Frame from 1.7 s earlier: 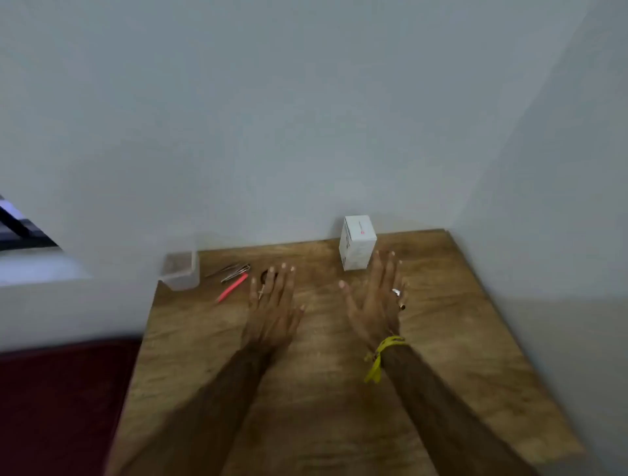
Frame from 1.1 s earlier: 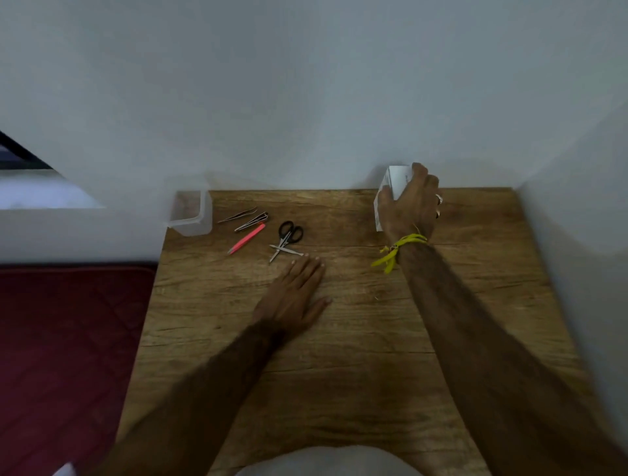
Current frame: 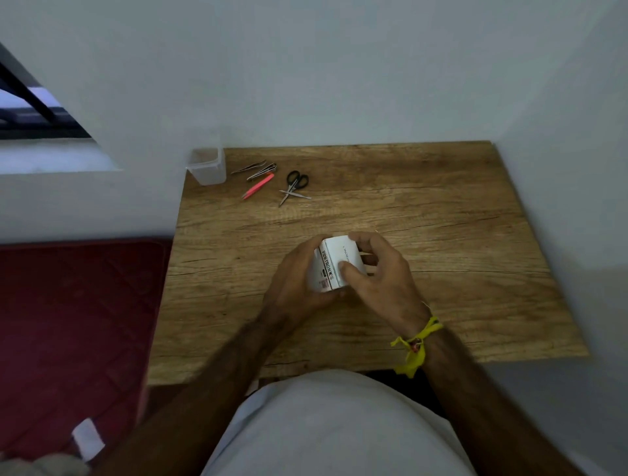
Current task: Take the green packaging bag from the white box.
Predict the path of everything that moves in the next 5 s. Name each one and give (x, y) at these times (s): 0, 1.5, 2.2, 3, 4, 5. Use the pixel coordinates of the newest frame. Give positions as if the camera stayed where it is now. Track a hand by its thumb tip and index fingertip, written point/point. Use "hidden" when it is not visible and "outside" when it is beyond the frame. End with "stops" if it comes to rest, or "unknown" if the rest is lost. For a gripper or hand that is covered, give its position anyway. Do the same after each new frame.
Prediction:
white cardboard box: (334, 264) (340, 270) (338, 250) (348, 249) (333, 247) (393, 146)
green and yellow sachet: hidden hidden (404, 222) (378, 219) (363, 221) (422, 126)
left hand: (353, 291)/(329, 238) (336, 294)/(339, 238) (346, 275)/(327, 221) (364, 272)/(340, 223) (356, 269)/(316, 217) (321, 254)/(278, 209)
right hand: (338, 263)/(348, 236) (348, 256)/(356, 245) (415, 220)/(417, 222) (373, 227)/(370, 231) (348, 239)/(359, 231) (385, 139)/(422, 137)

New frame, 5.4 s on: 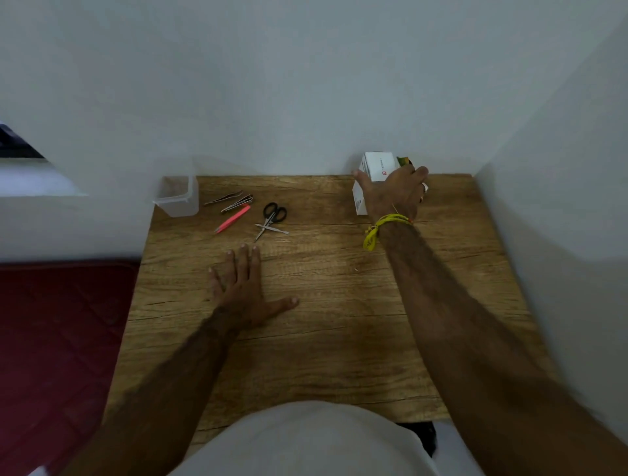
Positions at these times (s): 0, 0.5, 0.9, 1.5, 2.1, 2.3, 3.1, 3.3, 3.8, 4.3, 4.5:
green and yellow sachet: (405, 163) (312, 311) (287, 330) (288, 321) (288, 321) (287, 320) (290, 321) (289, 321) (290, 319) (278, 303) (255, 299)
white cotton pad: hidden hidden hidden (297, 323) (298, 319) (297, 322) (297, 322) (299, 325) (300, 320) (310, 277) (309, 279)
left hand: (298, 296)/(253, 244) (322, 345)/(303, 278) (301, 352)/(286, 302) (299, 344)/(288, 297) (303, 338)/(293, 295) (301, 335)/(293, 295) (298, 340)/(292, 299) (300, 340)/(293, 299) (299, 338)/(293, 298) (299, 322)/(273, 289) (274, 312)/(254, 301)
right hand: (360, 170)/(409, 173) (328, 312)/(325, 306) (298, 328)/(298, 322) (297, 315)/(304, 309) (305, 313)/(299, 305) (302, 320)/(296, 310) (304, 313)/(300, 328) (298, 325)/(296, 326) (295, 321)/(295, 327) (315, 282)/(314, 281) (314, 282)/(315, 279)

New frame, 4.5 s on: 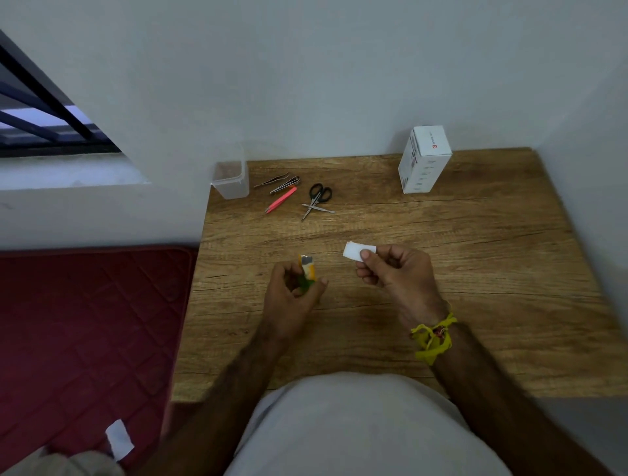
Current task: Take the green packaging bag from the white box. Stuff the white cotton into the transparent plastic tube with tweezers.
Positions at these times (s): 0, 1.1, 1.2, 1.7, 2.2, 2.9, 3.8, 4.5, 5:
green and yellow sachet: (306, 272) (248, 241) stops
white cotton pad: (359, 251) (348, 247) (354, 248) (359, 225) (358, 219) (359, 220) (359, 220) (364, 234) (356, 270)
thin silver metal tool: (318, 208) (318, 208) (318, 208) (318, 208) (318, 208) (326, 208) hidden (315, 268) (337, 272)
left hand: (324, 284)/(305, 274) (267, 284)/(249, 272) (273, 289)/(266, 281) (286, 274)/(282, 263) (307, 232)/(305, 221) (317, 211)/(321, 202) (314, 202)/(316, 192) (317, 278)/(312, 264) (348, 276)/(345, 274)
right hand: (365, 254)/(365, 252) (352, 248)/(353, 249) (358, 249)/(359, 249) (362, 225)/(363, 230) (364, 220)/(364, 225) (364, 221)/(365, 225) (364, 220)/(365, 224) (368, 240)/(368, 247) (360, 276)/(358, 281)

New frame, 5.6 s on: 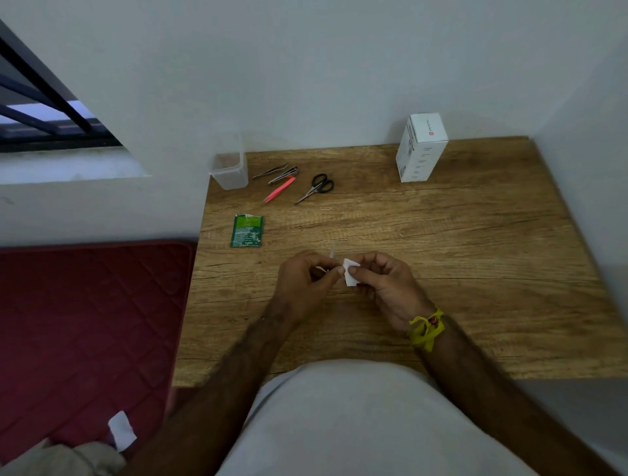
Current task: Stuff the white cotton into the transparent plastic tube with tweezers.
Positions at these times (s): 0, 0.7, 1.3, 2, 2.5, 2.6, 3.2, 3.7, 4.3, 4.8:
white cotton pad: (351, 272) (345, 266) (344, 261) (335, 249) (329, 255) (330, 252) (329, 253) (330, 257) (329, 264) (333, 269)
left hand: (339, 271)/(341, 264) (338, 263)/(338, 260) (335, 266)/(337, 259) (333, 280)/(332, 272) (332, 281)/(331, 274) (332, 281)/(331, 274) (331, 283)/(331, 274) (332, 283)/(331, 272) (333, 290)/(332, 274) (336, 290)/(332, 269)
right hand: (349, 271)/(350, 265) (353, 264)/(346, 255) (346, 261)/(345, 258) (342, 253)/(341, 249) (338, 260)/(334, 253) (338, 260)/(334, 252) (336, 260)/(334, 257) (337, 263)/(334, 261) (337, 269)/(332, 264) (340, 274)/(334, 267)

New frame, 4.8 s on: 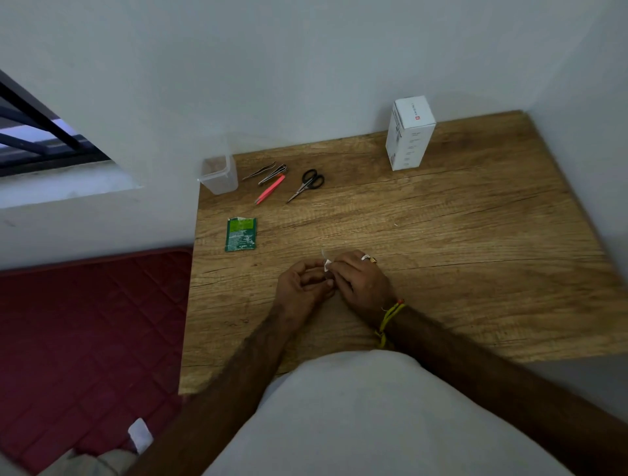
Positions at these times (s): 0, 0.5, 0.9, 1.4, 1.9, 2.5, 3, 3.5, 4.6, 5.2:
white cotton pad: (328, 265) (326, 266) (324, 267) (325, 269) (326, 272) (329, 273) (331, 278) (331, 278) hidden (346, 260)
left hand: (332, 286)/(327, 265) (332, 288)/(327, 264) (313, 259)/(323, 267) (317, 260)/(318, 264) (317, 263)/(319, 266) (319, 264)/(322, 265) (318, 264)/(319, 266) (316, 262)/(318, 264) (312, 258)/(315, 261) (320, 268)/(323, 264)
right hand: (335, 269)/(329, 263) (335, 272)/(328, 264) (334, 275)/(328, 262) (335, 274)/(329, 268) (333, 278)/(328, 270) (338, 282)/(334, 273) (341, 288)/(335, 278) (340, 289)/(335, 278) (342, 281)/(339, 272) (355, 260)/(349, 256)

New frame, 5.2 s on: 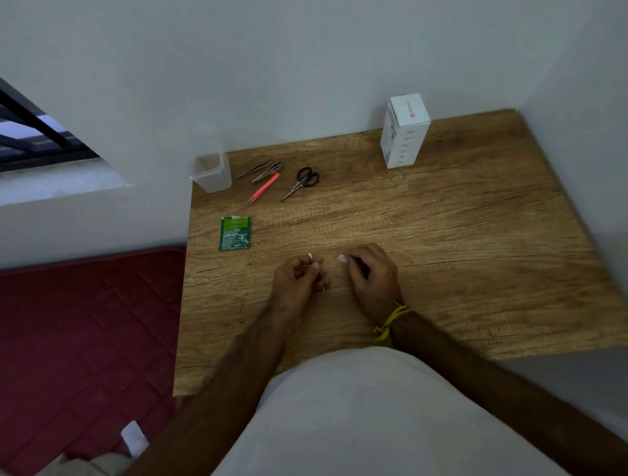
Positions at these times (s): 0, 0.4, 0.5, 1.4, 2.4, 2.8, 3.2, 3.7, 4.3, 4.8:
white cotton pad: (342, 258) (347, 253) (346, 250) (323, 252) (323, 255) (323, 261) (323, 263) (324, 268) (327, 269) (324, 275)
left hand: (316, 267)/(319, 262) (324, 270)/(329, 264) (327, 275)/(330, 268) (328, 279)/(328, 274) (328, 280)/(328, 276) (328, 280)/(329, 277) (328, 281)/(329, 275) (330, 282)/(326, 266) (332, 292)/(327, 264) (317, 275)/(326, 265)
right hand: (351, 258)/(346, 254) (355, 253)/(350, 248) (353, 249)/(348, 243) (331, 261)/(326, 252) (331, 260)/(327, 255) (329, 265)/(327, 264) (329, 265)/(326, 264) (333, 273)/(326, 266) (336, 276)/(328, 268) (333, 278)/(327, 273)

